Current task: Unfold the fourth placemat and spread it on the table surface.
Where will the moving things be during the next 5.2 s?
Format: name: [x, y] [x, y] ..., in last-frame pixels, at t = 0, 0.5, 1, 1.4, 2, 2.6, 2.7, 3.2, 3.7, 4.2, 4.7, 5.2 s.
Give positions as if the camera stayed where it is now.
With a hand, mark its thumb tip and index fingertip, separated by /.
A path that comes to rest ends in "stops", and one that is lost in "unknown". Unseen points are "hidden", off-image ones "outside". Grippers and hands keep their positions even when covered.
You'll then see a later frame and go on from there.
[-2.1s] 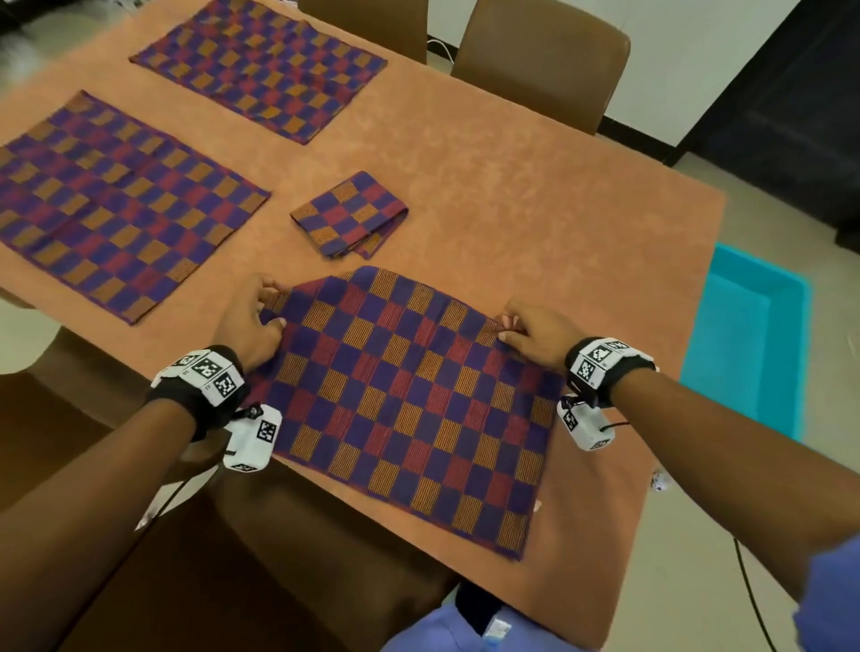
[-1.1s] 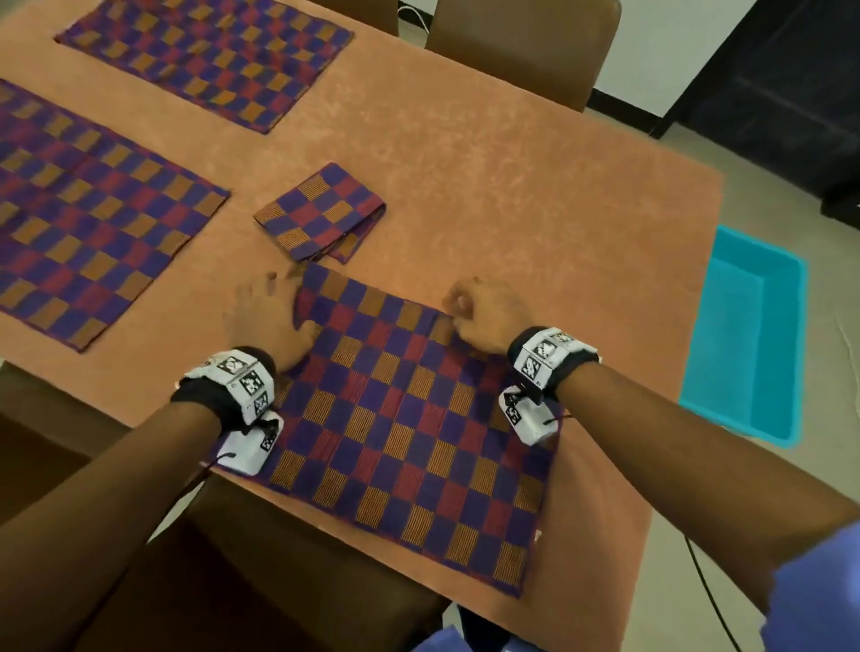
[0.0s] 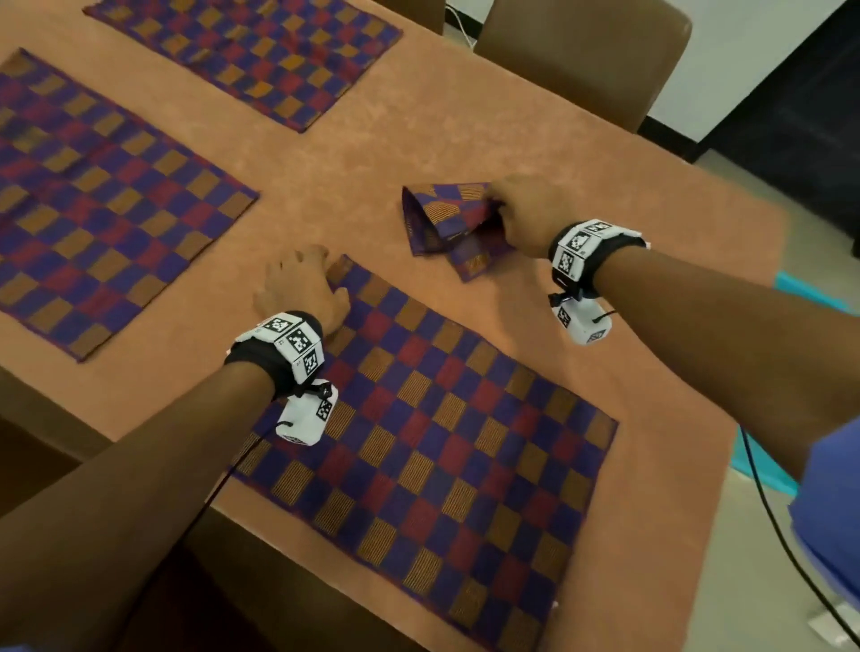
purple checkered placemat: [457, 226] [541, 271] [701, 357] [805, 346] [761, 272] outside [466, 10] [468, 144] [506, 130] [618, 170] [644, 228] [617, 247]
left hand: [346, 289]/[327, 261] [503, 295]/[504, 220] [710, 298]/[675, 297] [832, 275]/[806, 317] outside/[837, 146] outside [435, 64]/[435, 49] [504, 208]/[482, 212] [497, 183]/[491, 193] [648, 246]/[645, 254] [667, 270]/[635, 270] [511, 205]/[485, 213]
right hand: [503, 213]/[491, 201] [576, 248]/[549, 230] [730, 282]/[693, 270] [831, 253]/[805, 235] [754, 234]/[734, 187] outside outside [521, 141]/[497, 140] [563, 100]/[536, 105] [701, 173]/[669, 181] [743, 216]/[708, 218] [576, 127]/[558, 101]

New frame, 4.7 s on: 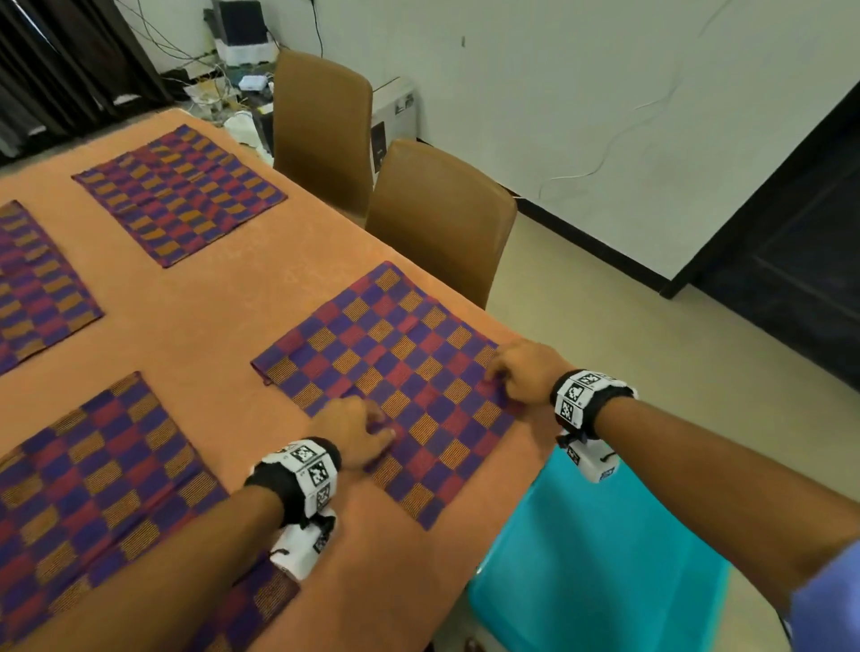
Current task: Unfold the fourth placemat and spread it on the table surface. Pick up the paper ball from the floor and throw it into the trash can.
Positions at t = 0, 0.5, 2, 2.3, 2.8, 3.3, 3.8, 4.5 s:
purple checkered placemat: [396, 383] [409, 396] [377, 370] [373, 368] [372, 355] stops
left hand: [395, 430]/[382, 423] [290, 346]/[276, 349] [233, 320]/[234, 303] [293, 363]/[303, 351] [357, 418]/[345, 372] [380, 459]/[368, 400] [393, 597]/[385, 540] outside
right hand: [510, 383]/[485, 379] [380, 282]/[376, 259] [360, 253]/[339, 237] [378, 277]/[368, 252] [444, 307]/[437, 285] [489, 350]/[482, 324] [442, 500]/[441, 461] outside

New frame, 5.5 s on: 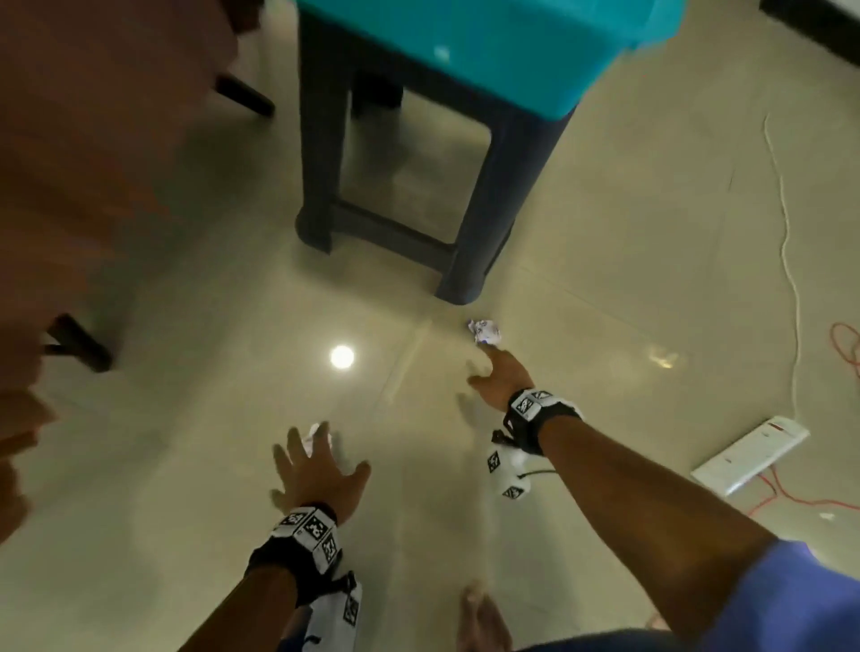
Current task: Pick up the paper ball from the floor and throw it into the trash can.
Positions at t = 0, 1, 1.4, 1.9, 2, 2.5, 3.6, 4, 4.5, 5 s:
crumpled paper ball: [316, 437] [271, 595] outside outside outside outside hidden hidden hidden hidden
crumpled paper ball: [484, 331] [461, 537] outside outside hidden hidden outside hidden hidden hidden
left hand: [365, 462]/[323, 422] [291, 591]/[275, 628] outside unknown
right hand: [468, 380]/[476, 342] [448, 558]/[450, 563] outside outside outside outside outside outside outside outside

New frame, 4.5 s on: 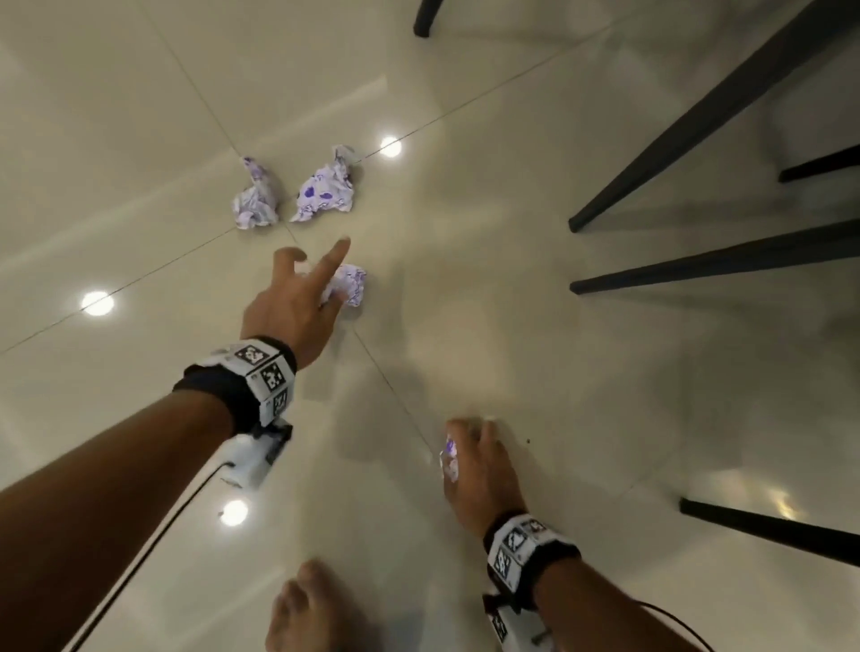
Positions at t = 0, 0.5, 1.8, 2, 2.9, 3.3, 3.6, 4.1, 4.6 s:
crumpled paper ball: [450, 457] [358, 245] hidden hidden hidden hidden hidden hidden hidden
crumpled paper ball: [347, 285] [269, 400] hidden hidden hidden hidden hidden hidden hidden
crumpled paper ball: [254, 200] [254, 200] hidden hidden hidden hidden hidden hidden outside
crumpled paper ball: [325, 190] [325, 190] hidden hidden hidden hidden hidden hidden outside
left hand: [345, 296]/[342, 244] [282, 403]/[278, 393] unknown
right hand: [447, 478]/[446, 436] [354, 263]/[351, 247] unknown

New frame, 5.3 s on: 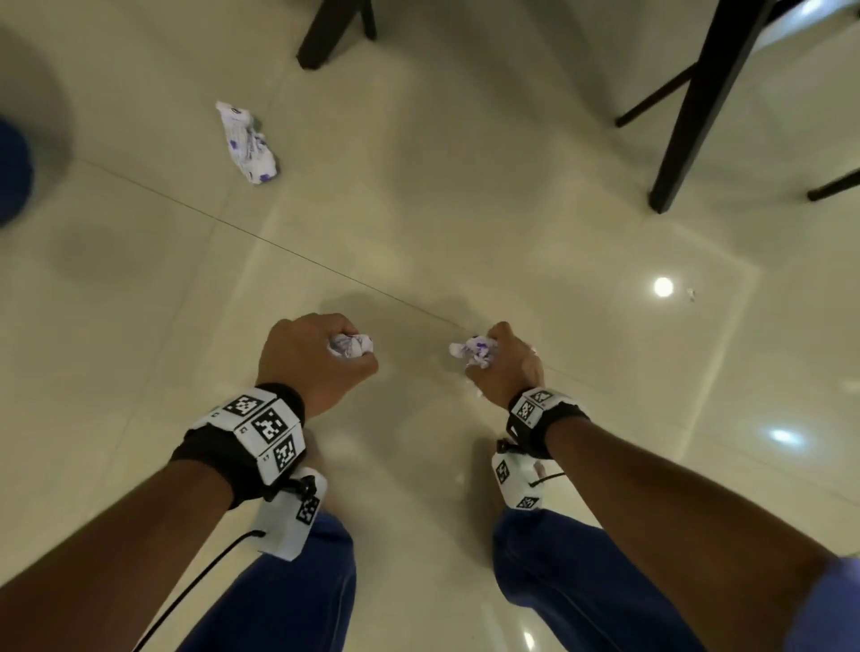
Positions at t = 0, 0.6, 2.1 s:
crumpled paper ball: [351, 345] hidden outside
crumpled paper ball: [474, 351] [365, 233] outside
left hand: [372, 352]/[358, 355] [287, 170]/[254, 134] outside
right hand: [475, 369]/[487, 344] [372, 250]/[364, 217] outside

